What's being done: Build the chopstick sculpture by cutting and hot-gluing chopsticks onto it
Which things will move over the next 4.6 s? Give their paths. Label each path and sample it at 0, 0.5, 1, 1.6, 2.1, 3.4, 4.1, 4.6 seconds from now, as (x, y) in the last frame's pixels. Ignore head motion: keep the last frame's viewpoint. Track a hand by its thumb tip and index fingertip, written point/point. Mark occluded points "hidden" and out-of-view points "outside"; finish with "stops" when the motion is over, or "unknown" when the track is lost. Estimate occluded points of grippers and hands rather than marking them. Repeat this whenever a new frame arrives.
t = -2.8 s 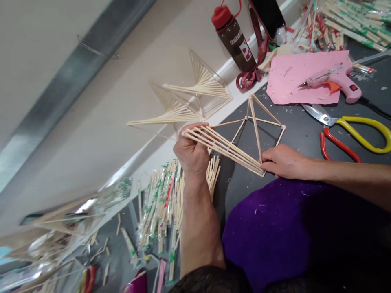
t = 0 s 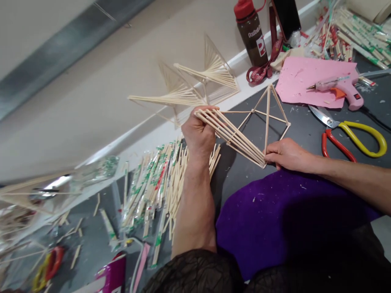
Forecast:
right hand: (267, 159)/(267, 166) (269, 159)/(266, 164) (268, 159)/(266, 165) (267, 159)/(267, 165) (266, 157)/(260, 160) (270, 167)/(270, 172) (282, 142)/(283, 150) (355, 96)/(355, 99)

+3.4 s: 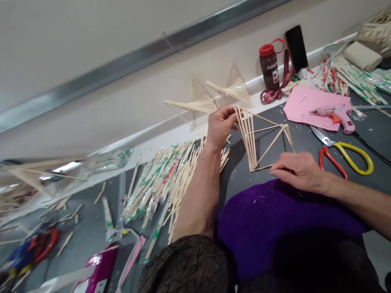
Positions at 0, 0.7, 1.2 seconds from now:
left hand: (241, 115)/(242, 112) (237, 114)/(235, 121) (245, 116)/(242, 123)
right hand: (274, 170)/(273, 176) (286, 151)/(285, 159) (348, 122)/(348, 124)

